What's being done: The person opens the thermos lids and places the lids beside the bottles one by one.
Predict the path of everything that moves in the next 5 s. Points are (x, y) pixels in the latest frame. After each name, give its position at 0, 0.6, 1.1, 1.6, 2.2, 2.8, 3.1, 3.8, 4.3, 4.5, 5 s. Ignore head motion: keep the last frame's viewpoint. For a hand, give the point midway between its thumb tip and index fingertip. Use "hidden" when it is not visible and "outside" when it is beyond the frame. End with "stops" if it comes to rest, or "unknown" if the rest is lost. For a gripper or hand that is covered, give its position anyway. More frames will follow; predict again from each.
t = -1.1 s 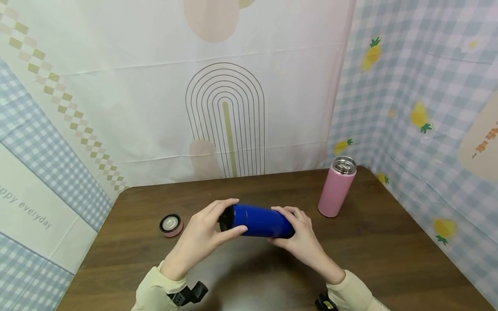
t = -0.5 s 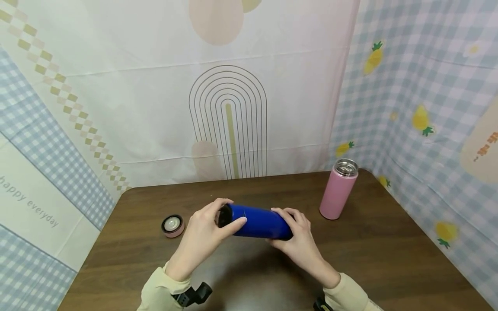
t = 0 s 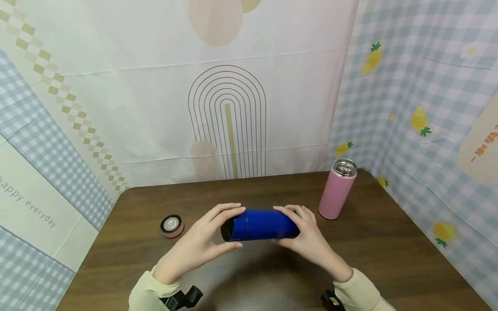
blue thermos bottle: (271, 225) (272, 227) (271, 224) (277, 225) (275, 234) (269, 228) (271, 223) (273, 227) (273, 224) (275, 225) (274, 228)
left hand: (245, 227) (245, 226) (245, 215) (247, 229) (248, 232) (237, 215) (240, 224) (241, 230) (241, 222) (244, 228) (241, 231)
right hand: (274, 225) (274, 227) (277, 225) (279, 228) (276, 235) (279, 225) (280, 223) (281, 227) (283, 224) (284, 226) (282, 228)

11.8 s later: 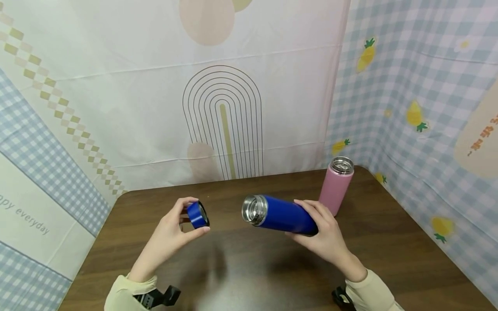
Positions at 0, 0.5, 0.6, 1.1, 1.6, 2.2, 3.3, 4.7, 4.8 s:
blue thermos bottle: (282, 215) (283, 215) (283, 215) (282, 217) (283, 219) (285, 218) (287, 218) (354, 190) (365, 187)
blue thermos lid: (198, 215) (209, 228) (211, 231) (209, 236) (206, 235) (200, 233) (201, 231) (198, 226) (198, 226)
left hand: (206, 214) (217, 228) (219, 230) (217, 236) (213, 235) (205, 233) (203, 232) (200, 226) (199, 227)

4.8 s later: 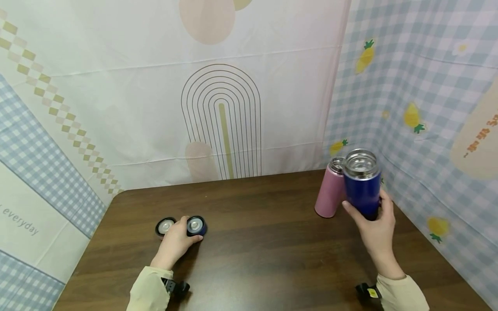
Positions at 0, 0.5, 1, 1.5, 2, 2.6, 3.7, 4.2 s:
blue thermos bottle: (363, 187) (382, 195) (377, 203) (371, 206) (374, 207) (380, 209) stops
right hand: (359, 195) (374, 200) (373, 205) (370, 210) (371, 211) (375, 211) stops

